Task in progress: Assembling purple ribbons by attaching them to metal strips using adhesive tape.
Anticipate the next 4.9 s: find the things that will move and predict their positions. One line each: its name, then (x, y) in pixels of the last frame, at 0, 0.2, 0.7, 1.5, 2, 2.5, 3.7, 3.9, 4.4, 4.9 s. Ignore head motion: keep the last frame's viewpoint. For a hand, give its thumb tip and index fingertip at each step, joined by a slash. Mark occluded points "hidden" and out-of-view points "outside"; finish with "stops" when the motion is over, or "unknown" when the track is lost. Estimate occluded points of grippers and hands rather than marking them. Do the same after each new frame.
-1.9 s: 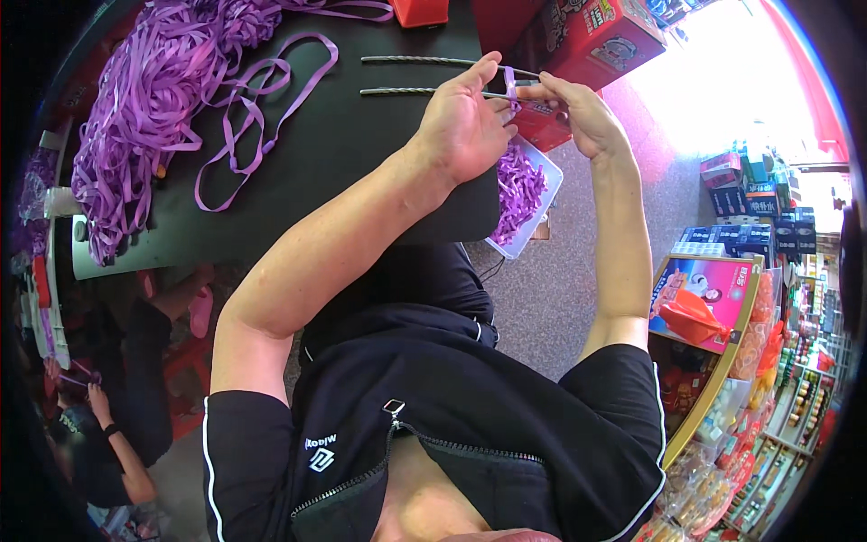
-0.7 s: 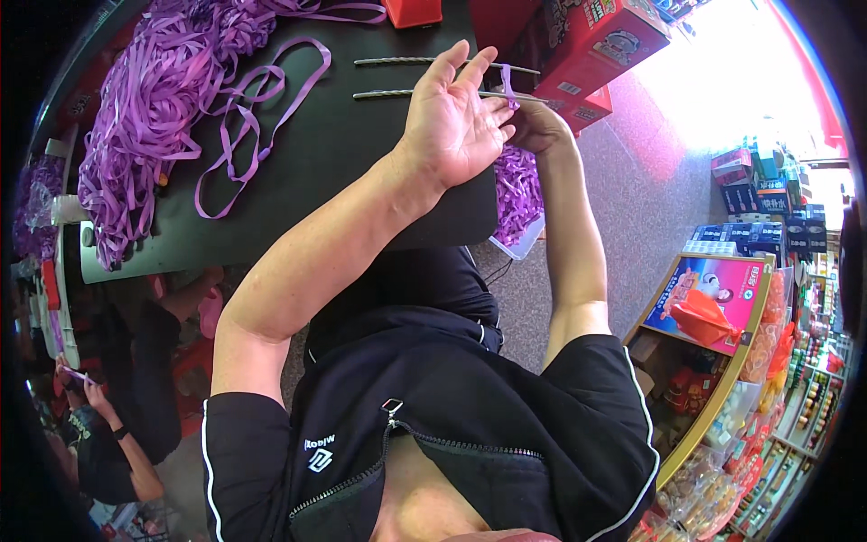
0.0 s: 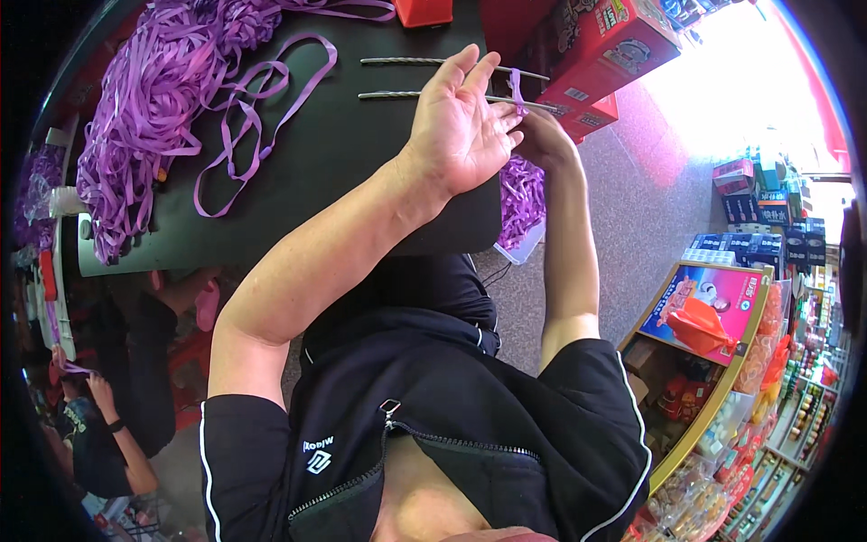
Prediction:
purple ribbon: (247, 108) (247, 108) (247, 108) (247, 108) (247, 108) (247, 108) (247, 108) (247, 108) (243, 93) (595, 223)
left hand: (474, 48)/(510, 62) (476, 49)/(508, 62) (477, 50)/(510, 59) (477, 47)/(506, 66) (516, 61)/(529, 71) (464, 135)/(480, 86) (234, 256)/(220, 238) (244, 270)/(216, 246) (234, 290)/(216, 268) (289, 271)/(293, 249)
right hand: (518, 103)/(501, 104) (573, 92)/(571, 92) (521, 83)/(535, 83) (547, 87)/(545, 88) (534, 85)/(527, 94) (513, 82)/(507, 70) (547, 54)/(535, 39) (289, 128)/(277, 114) (230, 85)/(240, 83) (678, 189)/(670, 188)

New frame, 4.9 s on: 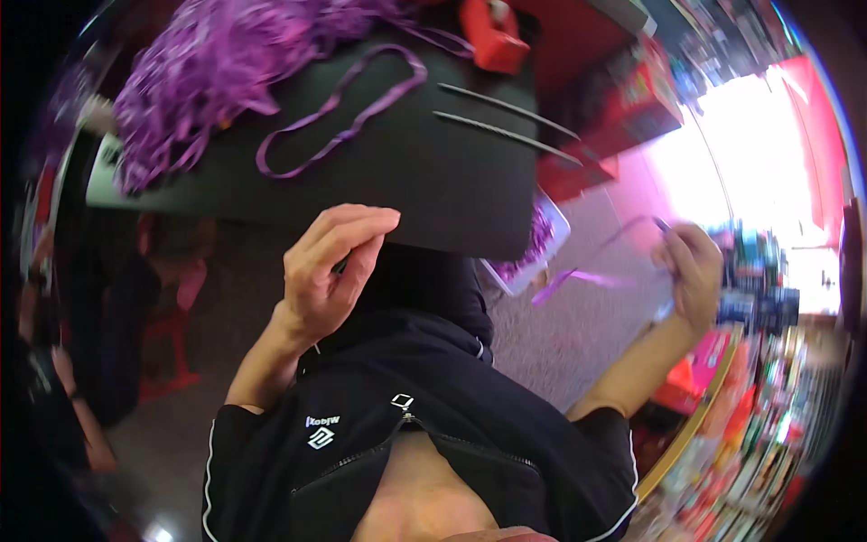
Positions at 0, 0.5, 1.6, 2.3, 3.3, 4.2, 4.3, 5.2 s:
purple ribbon: (603, 257) (591, 287) (545, 142) (534, 155) (512, 163) (536, 229) (541, 231) (581, 101)
left hand: (373, 237)/(389, 217) (622, 230)/(630, 220) (557, 123)/(552, 114) (553, 125)/(549, 119) (562, 126)/(558, 122) (554, 120)/(549, 118) (553, 118)/(547, 110) (552, 127)/(552, 123)
right hand: (671, 236)/(665, 235) (656, 254)/(650, 249) (552, 143)/(545, 140) (536, 147)/(534, 136) (478, 212)/(482, 209) (516, 335)/(521, 327) (528, 339)/(534, 331) (656, 27)/(629, 18)

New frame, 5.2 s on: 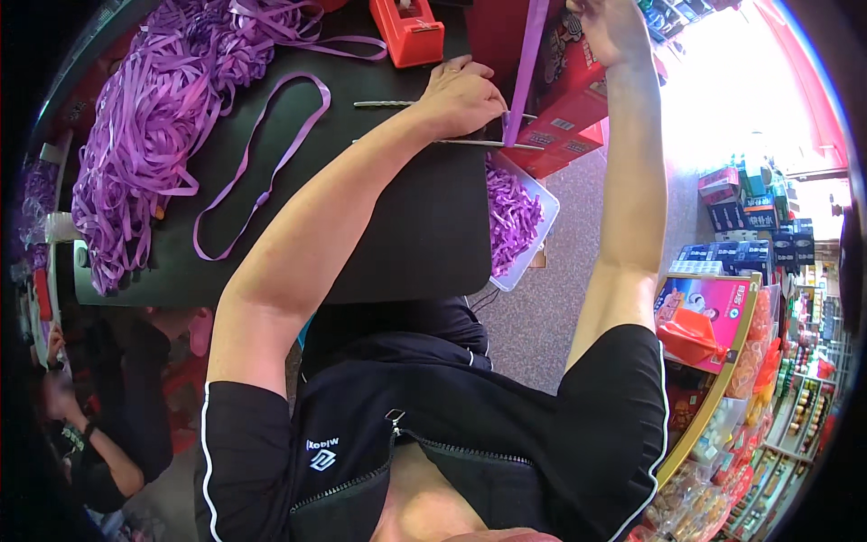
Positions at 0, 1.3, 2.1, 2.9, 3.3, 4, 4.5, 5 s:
purple ribbon: (524, 70) (507, 235) (525, 241) (522, 75) (496, 115) (495, 172) (507, 176) (517, 140)
right hand: outside (495, 356)/(496, 348) (538, 370)/(533, 355) outside (497, 68)/(476, 72) (511, 244)/(499, 225) (521, 272)/(513, 251) (605, 188)/(597, 142)

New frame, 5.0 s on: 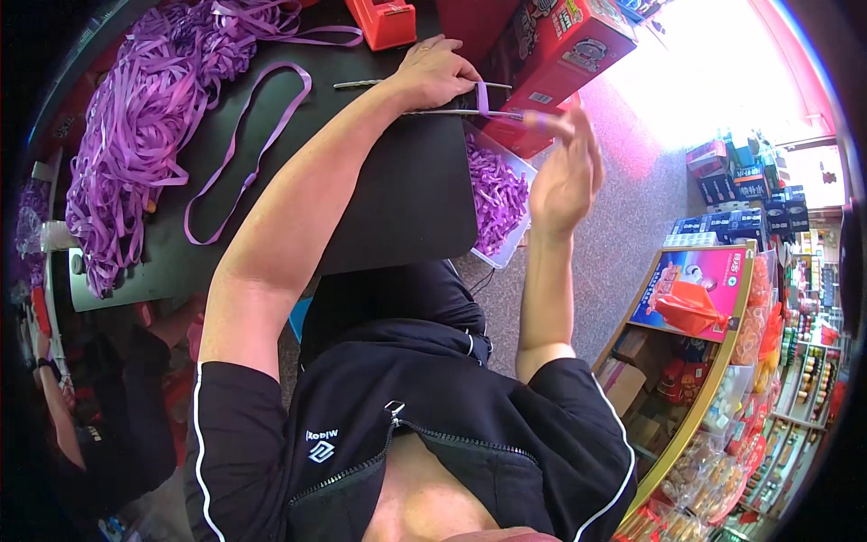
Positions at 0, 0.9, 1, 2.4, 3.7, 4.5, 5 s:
left hand: (469, 85)/(475, 78) (469, 85)/(473, 78) (468, 85)/(472, 78) (444, 49)/(464, 71) (472, 55)/(511, 58) (452, 52)/(500, 54) (449, 51)/(502, 58)
right hand: (581, 140)/(568, 97) (510, 127)/(496, 110) (516, 135)/(500, 119) (538, 101)/(526, 85) (432, 17)/(436, 30) (415, 13)/(418, 26) (414, 13)/(415, 21)

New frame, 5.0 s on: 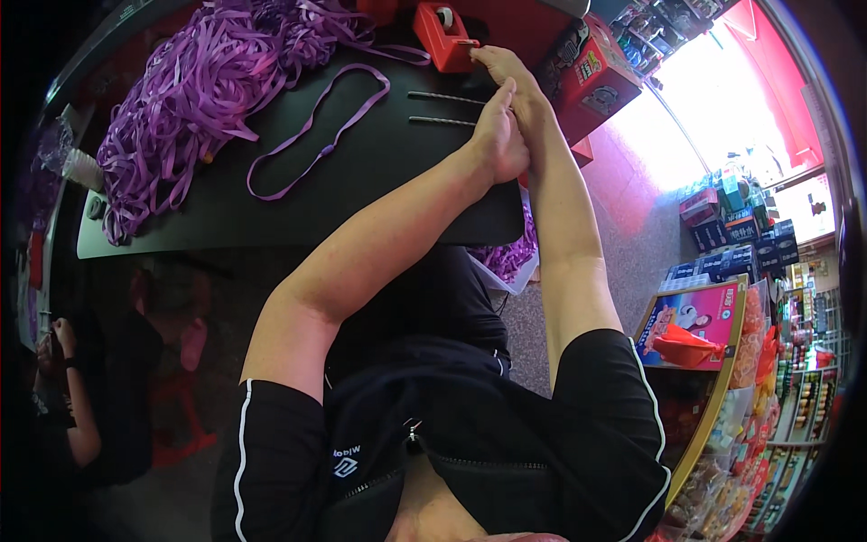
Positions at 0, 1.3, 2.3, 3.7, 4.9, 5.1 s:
left hand: (511, 81)/(547, 93) (530, 106)/(531, 108) (523, 97)/(519, 129) (524, 99)/(520, 101) (527, 96)/(525, 99) unknown
right hand: (471, 51)/(469, 58) (550, 112)/(534, 124) (528, 121)/(525, 123) (516, 134)/(500, 119) (548, 122)/(544, 130) (527, 145)/(521, 146)

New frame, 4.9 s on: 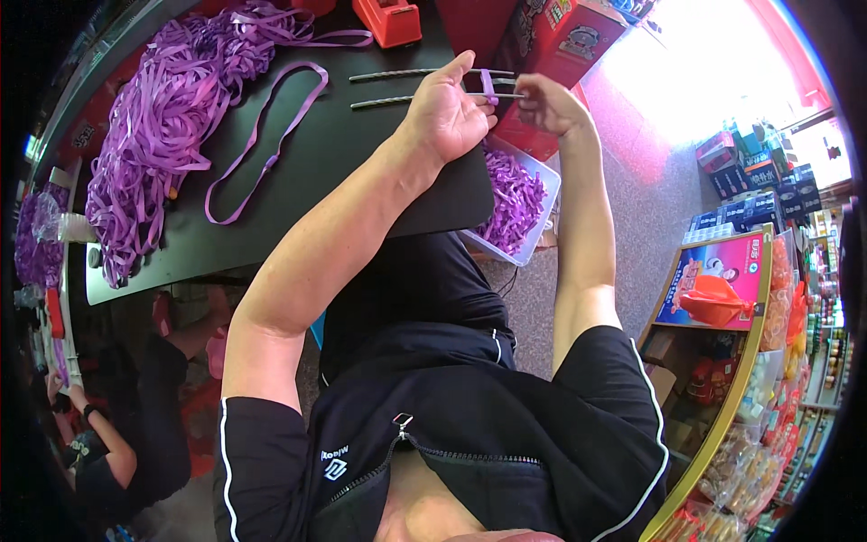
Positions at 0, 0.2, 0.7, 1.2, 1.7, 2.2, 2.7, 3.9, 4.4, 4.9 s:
right hand: (516, 75)/(513, 85) (498, 105)/(491, 108) (490, 93)/(480, 91) (496, 94)/(486, 89) (508, 92)/(489, 85) (526, 83)/(503, 94) (506, 87)/(506, 95) (498, 59)/(511, 74) (488, 74)/(496, 75) (493, 84)/(497, 89)

